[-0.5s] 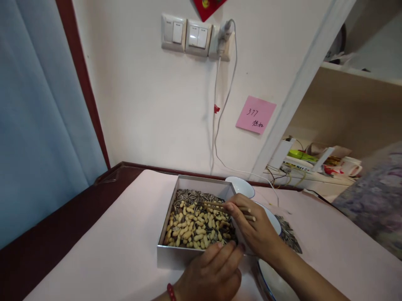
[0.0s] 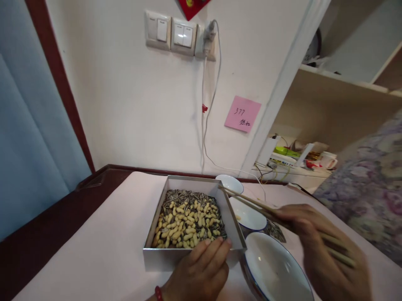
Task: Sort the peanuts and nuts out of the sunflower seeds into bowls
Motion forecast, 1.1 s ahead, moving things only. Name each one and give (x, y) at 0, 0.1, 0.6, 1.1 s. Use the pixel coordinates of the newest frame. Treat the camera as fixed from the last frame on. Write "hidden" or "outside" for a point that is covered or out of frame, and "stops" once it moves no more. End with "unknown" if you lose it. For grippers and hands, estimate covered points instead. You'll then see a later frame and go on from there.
pair of wooden chopsticks: (284, 222) (282, 222) (276, 223) (214, 215)

